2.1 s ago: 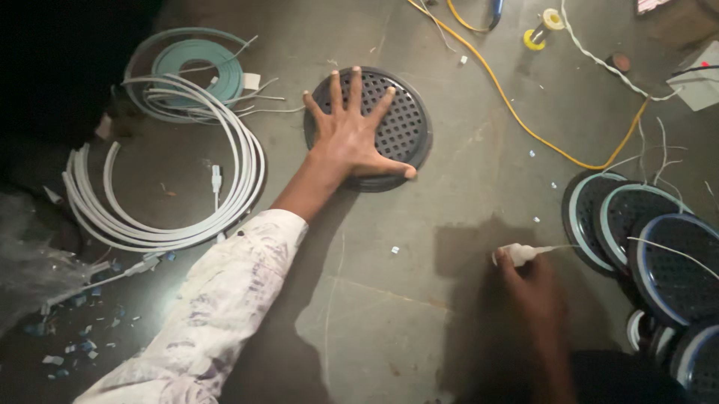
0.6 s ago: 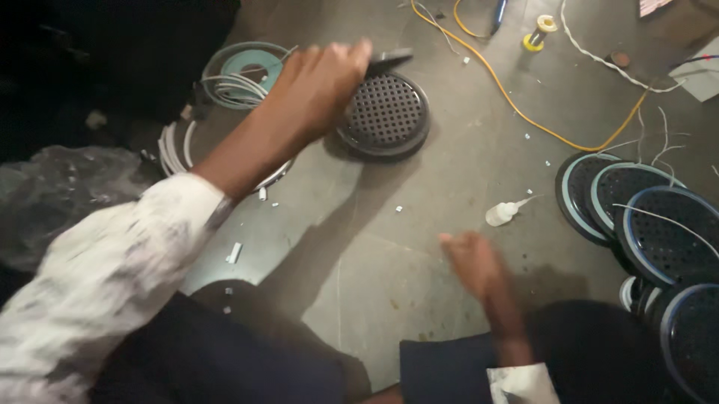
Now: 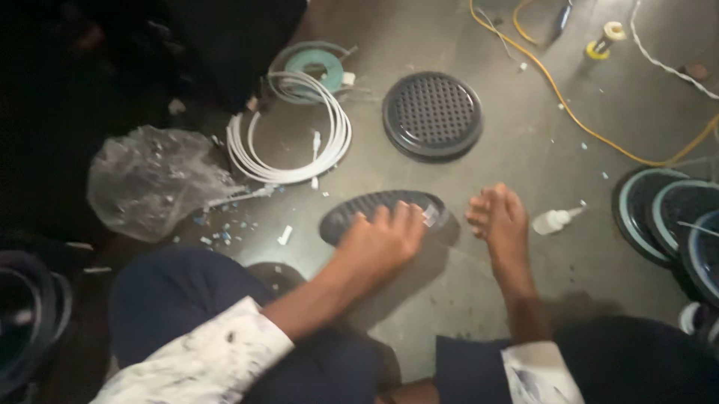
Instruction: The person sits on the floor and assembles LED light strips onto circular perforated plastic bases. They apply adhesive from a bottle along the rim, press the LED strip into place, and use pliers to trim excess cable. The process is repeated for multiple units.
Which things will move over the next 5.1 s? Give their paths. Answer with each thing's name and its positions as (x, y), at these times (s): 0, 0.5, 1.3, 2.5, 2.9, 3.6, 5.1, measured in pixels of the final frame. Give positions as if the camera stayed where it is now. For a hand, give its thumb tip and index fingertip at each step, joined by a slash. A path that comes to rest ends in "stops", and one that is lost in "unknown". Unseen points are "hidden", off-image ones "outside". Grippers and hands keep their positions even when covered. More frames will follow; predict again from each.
black perforated round plastic base: (382, 218) (399, 225) (393, 223) (414, 218) stops
blue and white LED strip with wire lead: hidden hidden hidden (465, 240) (497, 290) (486, 295) (485, 246)
left hand: (400, 235)/(408, 206) (412, 214)/(396, 206) (329, 157)/(322, 154) (438, 278)/(449, 241) (369, 174)/(358, 167) (341, 171)/(335, 166) (395, 169)/(395, 197)
right hand: (497, 190)/(483, 194) (446, 201)/(447, 200) (407, 225)/(413, 208) (476, 190)/(447, 193) (508, 216)/(506, 224) (485, 219)/(485, 232) (480, 193)/(470, 178)

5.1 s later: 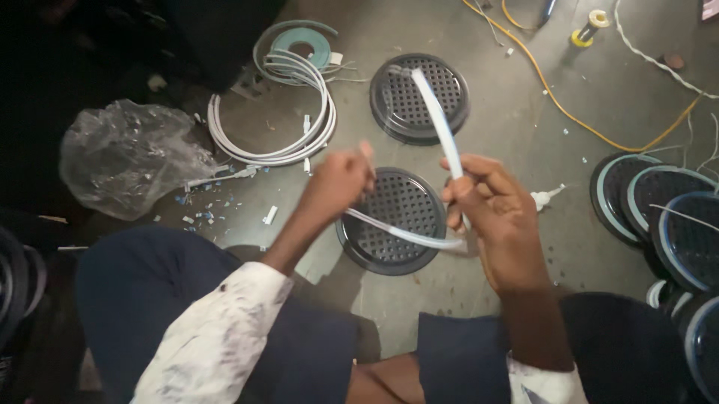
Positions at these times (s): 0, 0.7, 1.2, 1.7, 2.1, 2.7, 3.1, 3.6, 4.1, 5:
small white glue bottle: (541, 200) (541, 200) (541, 200) (541, 200) (541, 200) (541, 200) (541, 200) (531, 212) (475, 184) (428, 202)
blue and white LED strip with wire lead: (463, 241) (398, 226) (398, 265) (402, 278) (404, 284) (401, 299) (397, 301) (394, 301) (399, 302) (402, 301)
left hand: (367, 151)/(368, 182) (284, 106)/(295, 118) (359, 173)/(363, 165) (355, 197)/(351, 183) (357, 208)/(364, 182) (374, 194)/(384, 184) (374, 191)/(386, 184) (372, 194)/(386, 189) stops
right hand: (457, 188)/(448, 168) (444, 229)/(434, 218) (444, 247)/(429, 229) (454, 219)/(463, 214) (454, 233)/(463, 235) (443, 248)/(461, 259) (543, 260)/(576, 273) (534, 225)/(542, 219) (497, 197)/(500, 182) (464, 210)/(467, 193)

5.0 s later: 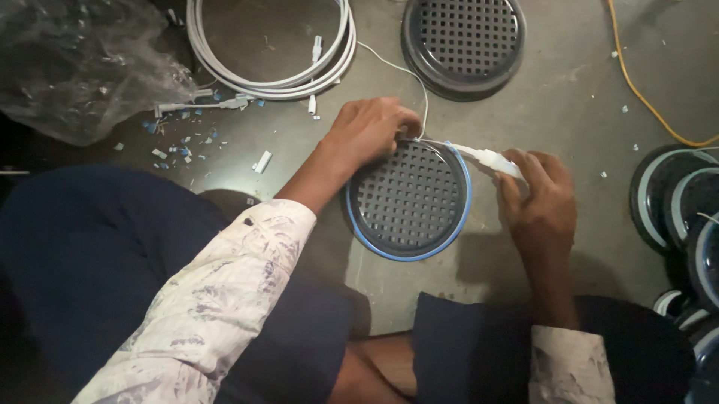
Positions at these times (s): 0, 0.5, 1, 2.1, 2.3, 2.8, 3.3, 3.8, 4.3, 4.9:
small white glue bottle: (498, 163) (486, 162) (486, 162) (535, 168) stops
right hand: (501, 173)/(511, 154) (493, 176)/(501, 154) (492, 180)/(501, 156) (520, 174)/(544, 164) (516, 178)/(542, 165) (457, 213)/(471, 212) (469, 207)/(469, 209) (466, 202)/(469, 205) (464, 199)/(474, 202) (464, 200)/(475, 202)

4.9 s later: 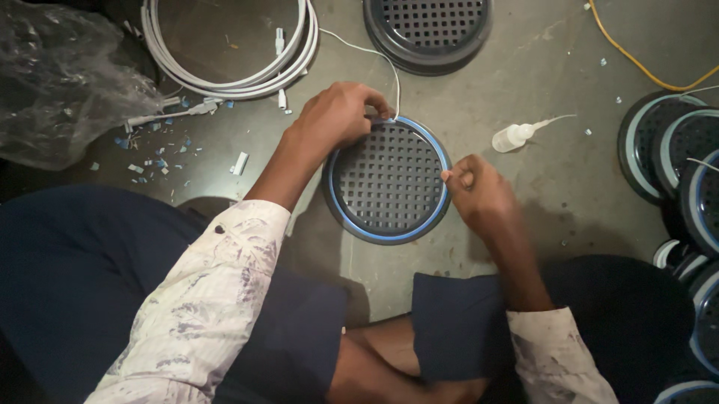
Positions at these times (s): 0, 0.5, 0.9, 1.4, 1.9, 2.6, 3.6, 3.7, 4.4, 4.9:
small white glue bottle: (513, 137) (513, 137) (513, 137) (513, 137) (513, 137) (513, 137) (511, 139) (511, 140) (455, 123) (453, 120)
blue and white LED strip with wire lead: (381, 238) (380, 237) (379, 241) (380, 238) (381, 239) (379, 241) (368, 232) stops
left hand: (372, 123)/(386, 114) (365, 124)/(386, 113) (361, 126)/(385, 115) (365, 123)/(387, 112) (361, 123)/(386, 115) (351, 120)/(357, 104) (347, 129)/(367, 112) (348, 126)/(366, 114) (352, 125)/(363, 114) (354, 121)/(365, 114)
right hand: (445, 175)/(458, 177) (446, 175)/(458, 177) (444, 176)/(458, 179) (446, 175)/(459, 178) (445, 175)/(459, 177) (448, 175)/(461, 178) (497, 153)/(510, 135) (498, 149)/(507, 138) (458, 134)/(459, 110) (460, 135)/(458, 112)

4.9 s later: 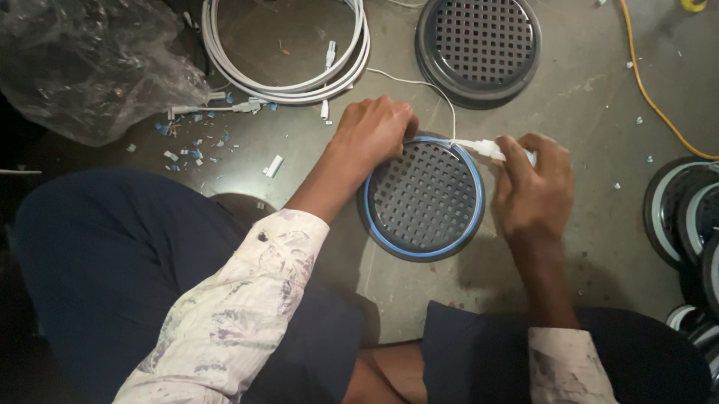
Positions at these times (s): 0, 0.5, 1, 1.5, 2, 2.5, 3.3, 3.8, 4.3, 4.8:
small white glue bottle: (494, 149) (495, 150) (516, 173) (492, 193) (524, 179) (501, 157) (496, 150) (501, 189) (500, 200) (509, 175)
blue and white LED strip with wire lead: (395, 248) (394, 248) (392, 245) (382, 231) (380, 219) (381, 220) (382, 222) (380, 218) (361, 191) (361, 191)
left hand: (395, 137)/(406, 132) (392, 140)/(405, 134) (391, 152)/(408, 131) (401, 151)/(394, 127) (393, 142)/(417, 128) (393, 145)/(416, 127) (395, 148)/(417, 130) (397, 156)/(418, 130) (399, 140)/(423, 126) (385, 134)/(415, 123)
right hand: (501, 165)/(503, 143) (500, 168)/(501, 145) (507, 174)/(517, 169) (485, 194)/(495, 193) (516, 181)/(522, 178) (502, 170)/(511, 148) (498, 165)/(508, 144) (493, 191)/(507, 186) (492, 207)/(500, 197) (503, 180)/(511, 164)

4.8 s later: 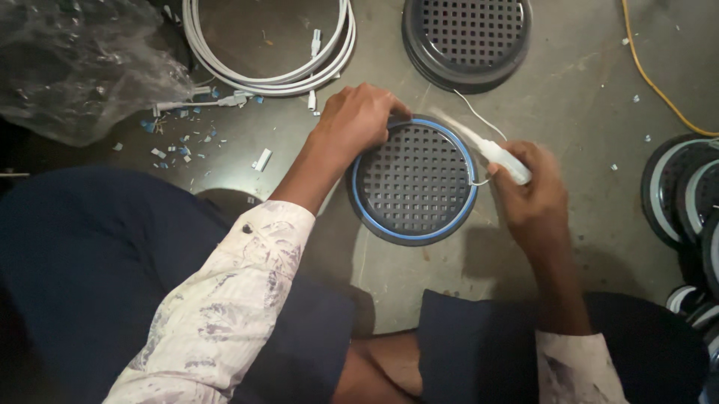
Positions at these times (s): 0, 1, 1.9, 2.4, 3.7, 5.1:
small white glue bottle: (502, 159) (474, 133) (486, 152) (506, 173) (483, 146) (487, 186)
blue and white LED strip with wire lead: (354, 182) (352, 182) (361, 178) (370, 152) (368, 155) (403, 122)
left hand: (376, 123)/(407, 110) (379, 132)/(406, 109) (372, 164)/(378, 144) (379, 129)/(403, 112) (382, 144)/(406, 122) (404, 134)/(432, 117)
right hand: (496, 166)/(505, 149) (473, 147)/(481, 128) (481, 154)/(496, 140) (498, 176)/(516, 170) (487, 159)/(491, 134) (480, 193)/(492, 181)

